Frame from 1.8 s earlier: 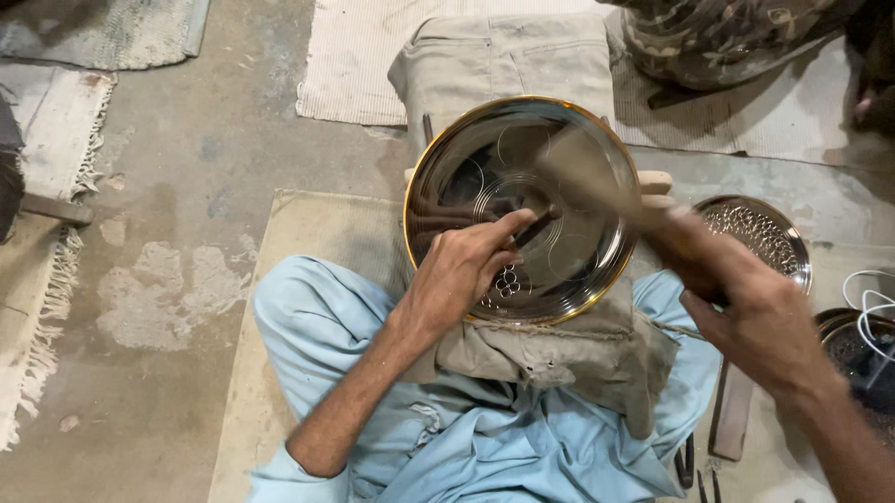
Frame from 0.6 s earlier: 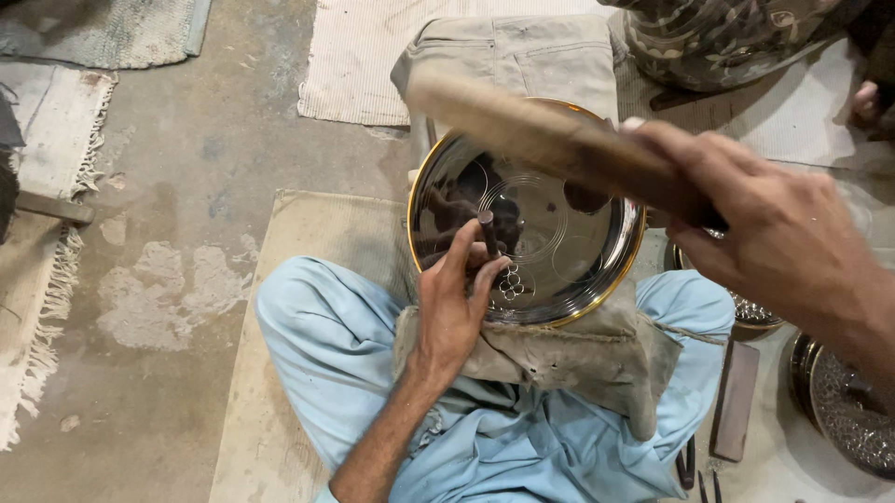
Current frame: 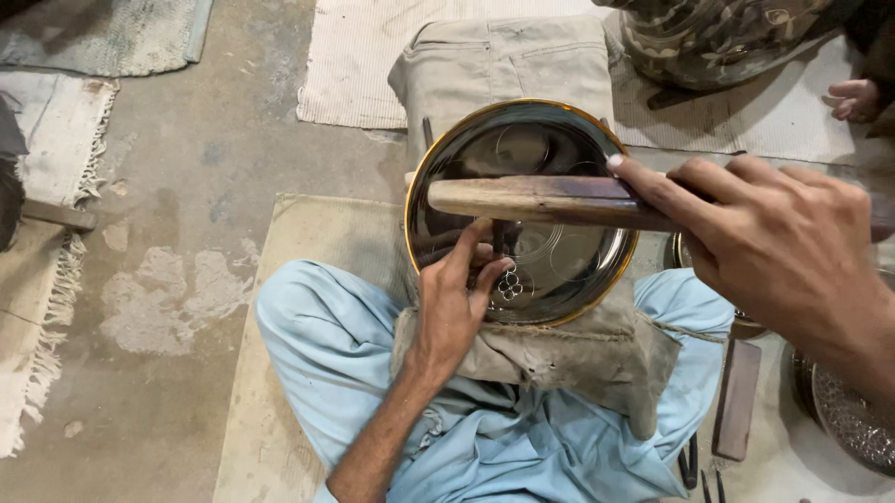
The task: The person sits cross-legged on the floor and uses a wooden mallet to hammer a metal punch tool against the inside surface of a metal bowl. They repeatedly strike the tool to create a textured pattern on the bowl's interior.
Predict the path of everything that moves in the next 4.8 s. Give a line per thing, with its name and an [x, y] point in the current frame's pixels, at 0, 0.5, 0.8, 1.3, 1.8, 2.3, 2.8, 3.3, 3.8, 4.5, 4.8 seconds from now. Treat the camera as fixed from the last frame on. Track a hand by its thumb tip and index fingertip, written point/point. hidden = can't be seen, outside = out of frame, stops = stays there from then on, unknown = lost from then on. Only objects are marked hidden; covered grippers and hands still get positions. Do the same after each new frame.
wooden mallet stick: [615, 203] [650, 198] [697, 184] [766, 263] [686, 298] [696, 258] [637, 241] [635, 226] [623, 187] [558, 141] [546, 165]
dark metal punch tool: [499, 242] [526, 242] [531, 247] [548, 267] [524, 242] [540, 247] [538, 244] [535, 241] [509, 233] [477, 241] [471, 249]
left hand: [506, 262]/[489, 216] [519, 269]/[518, 220] [521, 274]/[528, 225] [521, 283]/[558, 243] [511, 268]/[523, 221] [515, 270]/[540, 223] [513, 271]/[536, 219] [512, 268]/[527, 217] [505, 261]/[501, 213] [492, 261]/[468, 223] [493, 261]/[471, 241]
right hand: [686, 226]/[633, 170] [694, 292]/[704, 200] [693, 303]/[717, 233] [664, 354]/[699, 319] [654, 390]/[688, 338] [695, 331]/[736, 279] [695, 301]/[697, 246] [711, 283]/[697, 221] [702, 261]/[684, 184] [663, 212]/[630, 115] [641, 217]/[600, 134]

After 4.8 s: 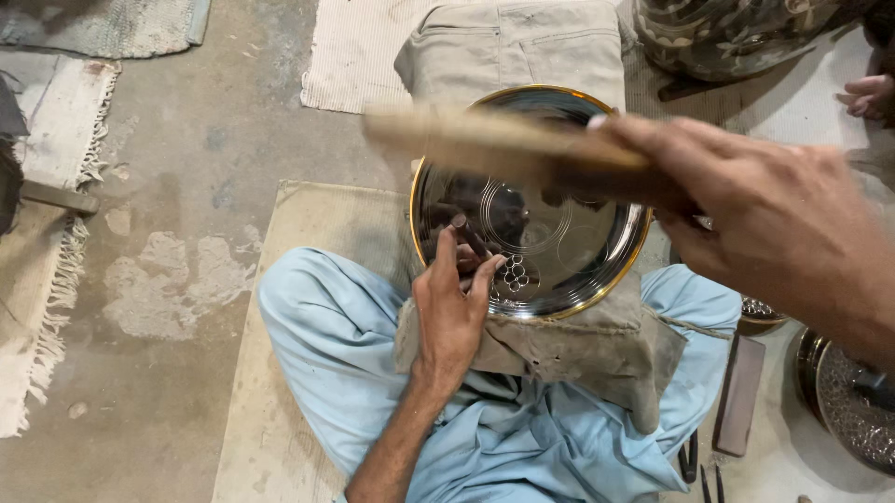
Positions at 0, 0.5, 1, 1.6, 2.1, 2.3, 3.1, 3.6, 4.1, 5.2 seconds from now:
wooden mallet stick: [552, 158] [572, 128] [691, 173] [652, 325] [639, 356] [676, 323] [628, 236] [625, 235] [681, 273] [666, 336]
dark metal punch tool: [474, 243] [488, 236] [533, 241] [572, 275] [553, 267] [517, 237] [517, 242] [504, 247] [548, 265] [516, 240]
left hand: [497, 256]/[474, 236] [500, 261]/[480, 218] [517, 271]/[525, 224] [522, 290]/[569, 258] [498, 272]/[553, 243] [511, 271]/[512, 216] [512, 268]/[518, 220] [509, 273]/[499, 223] [526, 292]/[556, 248] [506, 274]/[511, 224]
right hand: [649, 212]/[608, 126] [677, 218]/[643, 116] [698, 278]/[723, 192] [656, 404]/[687, 350] [624, 422]/[658, 376] [659, 399]/[694, 340] [718, 282]/[693, 219] [711, 273]/[682, 212] [682, 358]/[723, 291] [657, 403]/[694, 350]

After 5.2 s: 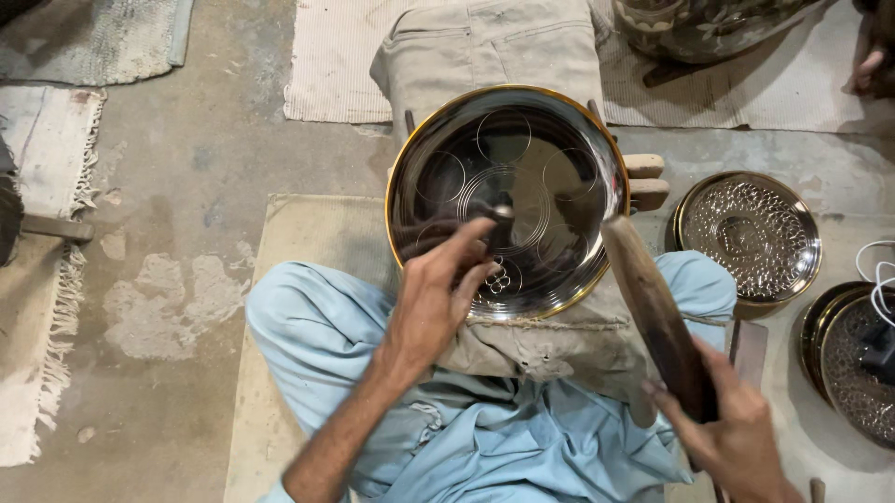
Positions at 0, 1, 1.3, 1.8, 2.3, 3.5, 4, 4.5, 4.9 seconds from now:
wooden mallet stick: [660, 321] [579, 194] [582, 184] [648, 170] [622, 245] [663, 289] [621, 158] [574, 165] [588, 208]
dark metal punch tool: [496, 233] [475, 238] [488, 233] [500, 235] [515, 240] [468, 235] [467, 238] [464, 238] [472, 240]
left hand: [490, 268]/[490, 217] [490, 263]/[467, 218] [494, 266]/[480, 219] [498, 270]/[493, 220] [502, 275]/[508, 226] [478, 268]/[461, 214] [480, 267]/[456, 217] [481, 265]/[455, 219] [492, 270]/[465, 220]
right hand: [654, 390]/[689, 334] [665, 213]/[604, 164] [677, 236]/[654, 157] [712, 258]/[706, 160] [698, 315]/[678, 243] [676, 363]/[694, 296] [688, 239]/[685, 141] [671, 222]/[642, 144] [684, 233]/[631, 178]

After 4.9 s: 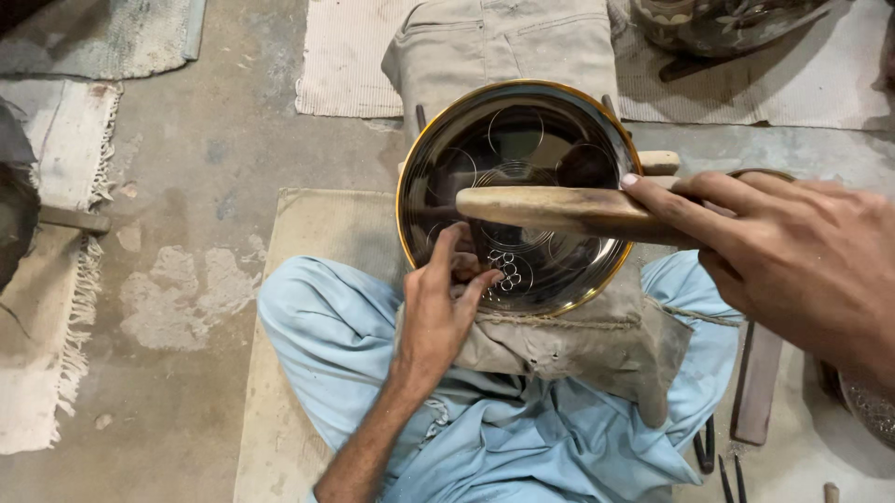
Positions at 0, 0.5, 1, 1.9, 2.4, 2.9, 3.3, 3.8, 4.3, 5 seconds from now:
wooden mallet stick: [594, 214] [657, 278] [728, 370] [680, 259] [591, 164] [582, 169] [634, 148] [642, 176] [708, 239] [715, 379]
dark metal punch tool: [478, 245] [545, 264] [562, 295] [480, 243] [474, 244] [493, 240] [494, 238] [509, 237] [531, 254] [561, 295]
left hand: [498, 274]/[471, 224] [524, 289]/[561, 248] [511, 292]/[564, 277] [498, 274]/[474, 223] [496, 268]/[467, 222] [507, 273]/[488, 224] [506, 274]/[486, 225] [508, 275]/[502, 221] [517, 282]/[538, 231] [508, 294]/[557, 276]
right hand: [692, 240]/[639, 184] [681, 359]/[704, 298] [654, 401]/[690, 370] [701, 334]/[730, 261] [691, 230]/[662, 134] [682, 232]/[645, 144] [716, 219]/[695, 124] [694, 255]/[687, 165] [685, 323]/[722, 250] [652, 419]/[678, 363]

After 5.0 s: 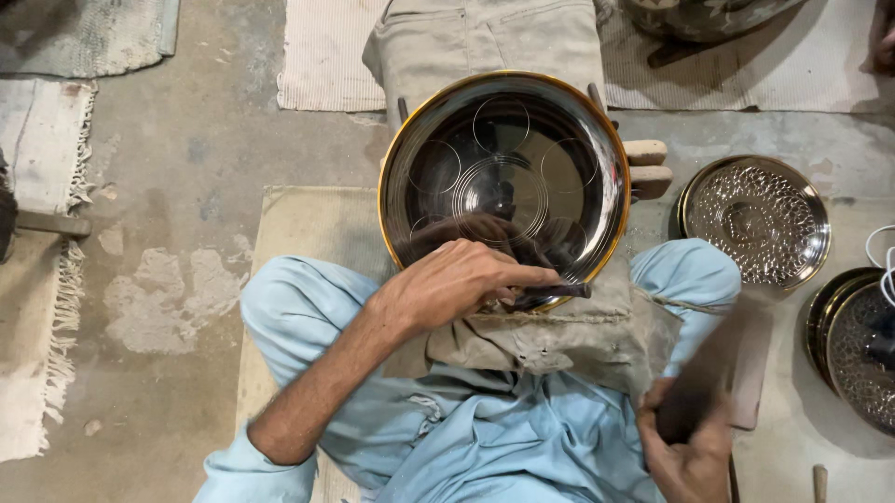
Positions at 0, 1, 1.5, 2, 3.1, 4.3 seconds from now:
wooden mallet stick: [713, 370] [709, 320] [688, 288] [623, 201] [635, 215] [668, 397]
dark metal punch tool: [555, 291] [555, 269] [528, 242] [482, 238] [513, 238] [554, 307]
left hand: [502, 290]/[551, 271] [514, 292]/[553, 248] [507, 276]/[522, 225] [498, 269]/[476, 217] [510, 276]/[509, 224] [511, 306]/[556, 287]
right hand: [650, 412]/[676, 355] [685, 368]/[714, 302] [679, 334]/[693, 265] [713, 256]/[687, 183] [704, 284]/[694, 199] [622, 431]/[670, 398]

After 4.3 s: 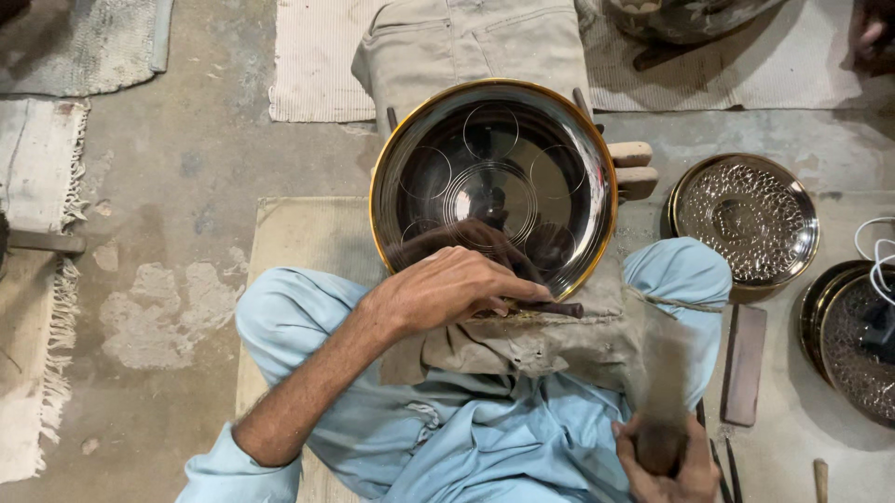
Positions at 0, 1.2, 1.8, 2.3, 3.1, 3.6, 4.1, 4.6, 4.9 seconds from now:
wooden mallet stick: [666, 394] [642, 362] [674, 358] [669, 284] [601, 219] [563, 181] [544, 191] [565, 196] [573, 202]
dark metal punch tool: [548, 307] [554, 288] [555, 283] [528, 251] [495, 239] [462, 250] [465, 250] [473, 245] [483, 244]
left hand: [505, 308]/[549, 287] [495, 287]/[556, 269] [490, 288]/[559, 261] [500, 284]/[522, 234] [496, 279]/[488, 230] [487, 270]/[459, 235] [490, 268]/[459, 234] [492, 269]/[467, 227] [496, 272]/[478, 230]
right hand: [622, 430]/[668, 395] [615, 420]/[658, 366] [641, 416]/[687, 371] [669, 364]/[706, 299] [699, 265]/[657, 196] [656, 223]/[612, 149] [639, 210]/[590, 165] [653, 217]/[606, 167] [677, 217]/[617, 164]

